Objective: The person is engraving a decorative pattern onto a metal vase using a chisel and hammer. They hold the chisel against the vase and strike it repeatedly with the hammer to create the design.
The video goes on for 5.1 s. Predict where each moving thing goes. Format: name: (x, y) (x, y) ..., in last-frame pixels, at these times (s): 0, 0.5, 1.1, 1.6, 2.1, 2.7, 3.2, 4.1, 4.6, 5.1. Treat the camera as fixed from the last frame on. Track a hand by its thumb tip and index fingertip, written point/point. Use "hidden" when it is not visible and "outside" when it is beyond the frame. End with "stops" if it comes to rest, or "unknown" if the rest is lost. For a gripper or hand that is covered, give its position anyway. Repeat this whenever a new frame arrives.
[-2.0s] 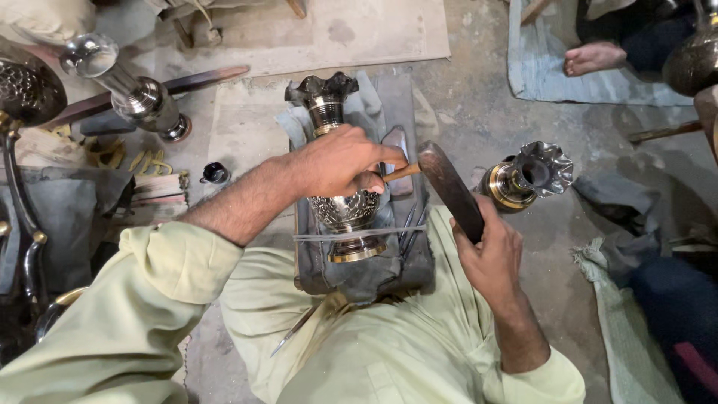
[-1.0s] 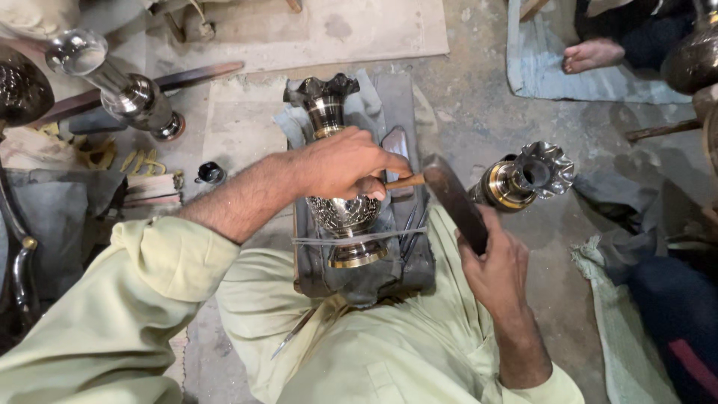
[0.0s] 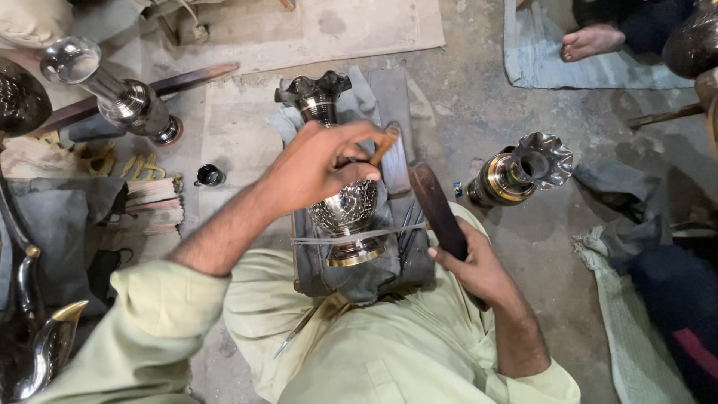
small chisel with orange-brown handle: (378, 155) (331, 177) (324, 174) (321, 178) (324, 176) (323, 175) (325, 170) (340, 165) stops
dark wooden hammer stick: (445, 224) (431, 164) (439, 83) (430, 86) (436, 76) (446, 75) (463, 79) (453, 96) (432, 94) (461, 93)
left hand: (377, 176)/(387, 138) (347, 180)/(325, 161) (338, 174)/(317, 169) (341, 174)/(321, 178) (341, 173)/(322, 177) (345, 175)/(324, 170) (342, 174)/(322, 160) (353, 177)/(335, 157) (355, 176)/(336, 153) (354, 179)/(338, 165)
right hand: (431, 251)/(434, 224) (432, 184)/(444, 164) (425, 99)/(410, 86) (428, 104)/(413, 81) (428, 101)/(411, 80) (425, 90)/(417, 79) (451, 92)/(434, 79) (451, 97)/(446, 92) (442, 102)/(440, 82) (448, 102)/(439, 92)

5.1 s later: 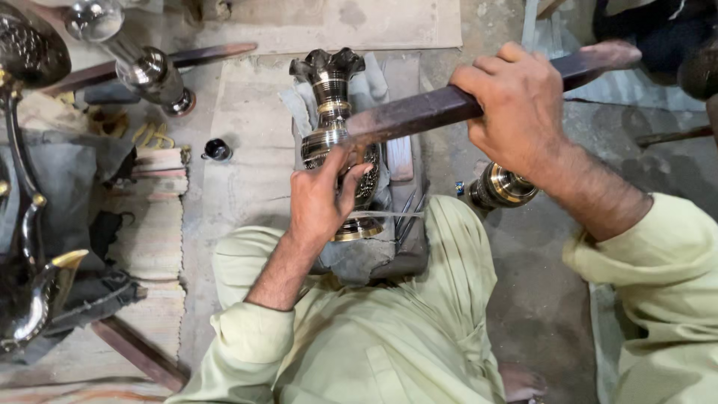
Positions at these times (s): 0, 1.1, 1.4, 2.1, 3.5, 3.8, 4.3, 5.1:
small chisel with orange-brown handle: (355, 156) (355, 139) (383, 154) (382, 154) (390, 160) (382, 148) (396, 170) (396, 173)
dark wooden hammer stick: (482, 94) (472, 122) (467, 144) (481, 125) (494, 147) (490, 171) (483, 177) (509, 170)
left hand: (365, 170)/(351, 154) (366, 157)/(359, 130) (381, 174)/(377, 147) (380, 170)/(377, 145) (384, 178)/(389, 152) (384, 162)/(390, 129) (382, 184)/(396, 160) (375, 180)/(399, 158)
right hand: (468, 102)/(461, 92) (475, 145)/(481, 123) (469, 157)/(476, 140) (472, 140)/(487, 122) (492, 160)/(489, 138) (490, 184)/(490, 160) (463, 184)/(481, 171) (477, 173)/(494, 162)

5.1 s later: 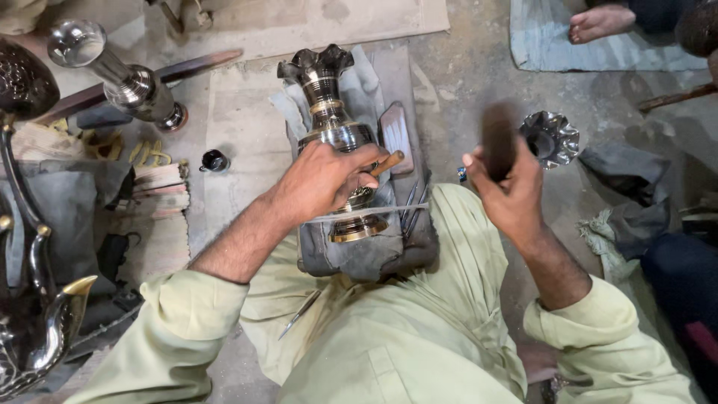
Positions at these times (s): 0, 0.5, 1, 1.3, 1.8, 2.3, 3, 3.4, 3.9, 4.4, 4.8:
small chisel with orange-brown handle: (384, 166) (386, 164) (386, 162) (382, 169) (389, 177) (270, 164) (346, 139) (378, 149) (379, 150) (339, 117) (335, 144)
dark wooden hammer stick: (500, 151) (491, 155) (476, 155) (510, 156) (484, 188) (430, 224) (448, 209) (470, 164) (506, 135) (470, 168) (439, 159)
left hand: (364, 175)/(385, 151) (352, 177)/(385, 153) (371, 180)/(389, 154) (373, 183)/(385, 154) (373, 192)/(393, 167) (288, 180)/(274, 155) (356, 161)/(352, 123) (368, 168)/(377, 137) (364, 171)/(375, 141) (340, 142)/(339, 107) (347, 162)/(332, 130)
right hand: (469, 158)/(485, 145) (471, 158)/(485, 144) (476, 173)/(482, 152) (481, 160)/(498, 142) (472, 192)/(485, 176) (414, 241)/(418, 234) (431, 224)/(426, 204) (450, 186)/(464, 174) (473, 162)/(491, 138) (468, 194)/(478, 172) (432, 189)/(445, 172)

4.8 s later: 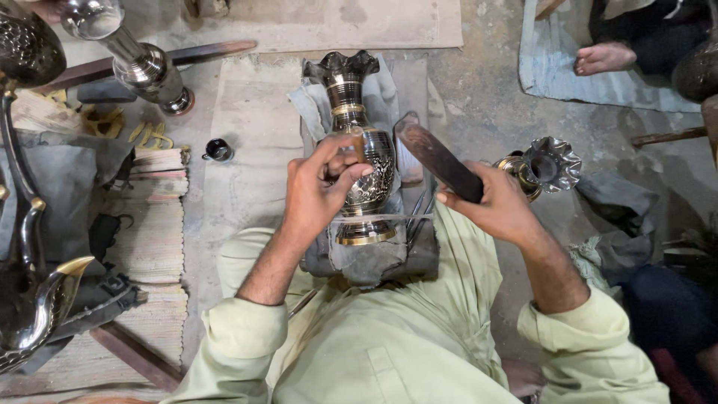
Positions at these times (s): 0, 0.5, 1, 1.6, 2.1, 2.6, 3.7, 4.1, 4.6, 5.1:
small chisel with orange-brown handle: (357, 148) (354, 151) (349, 153) (355, 154) (360, 155) (357, 148) (376, 159) (376, 161) (380, 161) (352, 162)
dark wooden hammer stick: (451, 172) (467, 96) (459, 92) (471, 92) (460, 63) (491, 92) (466, 109) (487, 120) (486, 114) (494, 135)
left hand: (367, 166)/(356, 134) (366, 167)/(351, 140) (366, 166)/(348, 140) (367, 167)/(353, 137) (371, 167)/(358, 132) (361, 161)/(345, 132) (369, 180)/(369, 153) (368, 180)/(370, 153) (372, 179)/(373, 150) (365, 162)/(361, 143)
right hand: (443, 200)/(455, 184) (468, 104)/(466, 89) (460, 105)/(455, 86) (464, 103)/(460, 87) (456, 96)/(473, 72) (485, 112)/(471, 86) (477, 120)/(479, 107) (489, 125)/(480, 112) (479, 132)/(492, 107) (491, 143)/(487, 124)

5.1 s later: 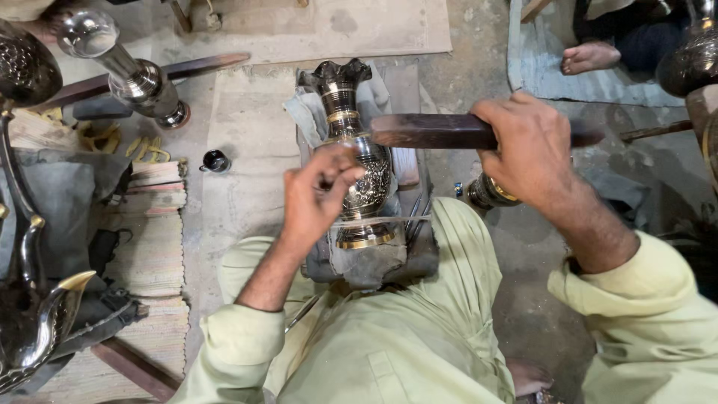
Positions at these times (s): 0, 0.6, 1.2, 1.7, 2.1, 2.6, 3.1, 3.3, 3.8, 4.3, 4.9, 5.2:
small chisel with orange-brown handle: (346, 164) (398, 176) (401, 179) (401, 184) (401, 186) (401, 185) (402, 186) (402, 186) (405, 181) (411, 177) stops
dark wooden hammer stick: (486, 132) (445, 232) (473, 217) (459, 217) (492, 217) (459, 217) (479, 224) (477, 222) (490, 214) (450, 223) (462, 215) (473, 206)
left hand: (359, 164)/(355, 145) (389, 191)/(403, 165) (390, 194)/(404, 169) (385, 196)/(405, 176) (388, 198)/(405, 177) (386, 200)/(405, 177) (387, 201)/(409, 179) (388, 199)/(411, 176) (389, 193)/(410, 170) (397, 192)/(415, 165) (398, 195)/(414, 171) (396, 196)/(411, 172)
right hand: (483, 141)/(478, 122) (430, 250)/(430, 230) (458, 230)/(484, 206) (459, 241)/(476, 211) (465, 231)/(489, 209) (461, 244)/(475, 214) (467, 237)/(488, 216) (468, 238)/(489, 216) (476, 223)/(501, 199) (436, 243)/(446, 220) (461, 231)/(480, 207) (465, 230)/(482, 208)

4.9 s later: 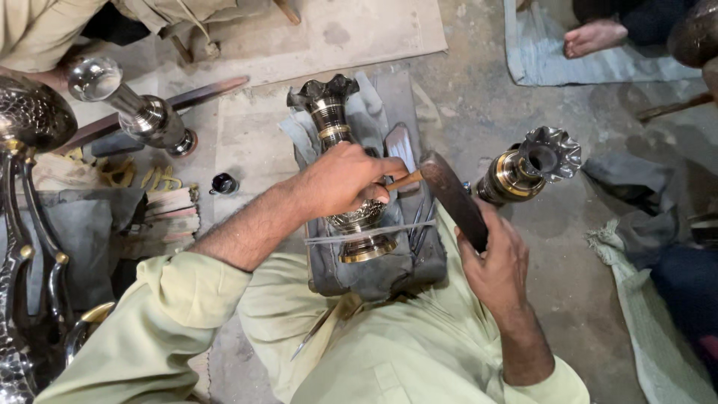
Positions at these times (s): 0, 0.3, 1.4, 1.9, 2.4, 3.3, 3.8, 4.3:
small chisel with orange-brown handle: (402, 182) (402, 177) (397, 183) (378, 160) (281, 162) (359, 218) (304, 188) (314, 177)
dark wooden hammer stick: (459, 208) (469, 197) (499, 198) (459, 209) (425, 222) (400, 198) (443, 202) (434, 202)
engraved metal vase with ruffled rim: (346, 172) (346, 172) (346, 172) (346, 172) (346, 172) (332, 168) (325, 159) (325, 159)
left hand: (387, 196)/(401, 170) (386, 197)/(398, 171) (384, 196)/(404, 171) (376, 180)/(386, 150) (298, 175)/(285, 154) (375, 232)/(368, 211) (321, 205)/(306, 182) (330, 192)/(309, 170)
right hand: (459, 225)/(476, 198) (463, 223)/(478, 198) (464, 214)/(484, 188) (466, 234)/(476, 210) (396, 253)/(409, 230) (390, 229)/(398, 216) (431, 212)/(421, 193) (423, 225)/(414, 207)

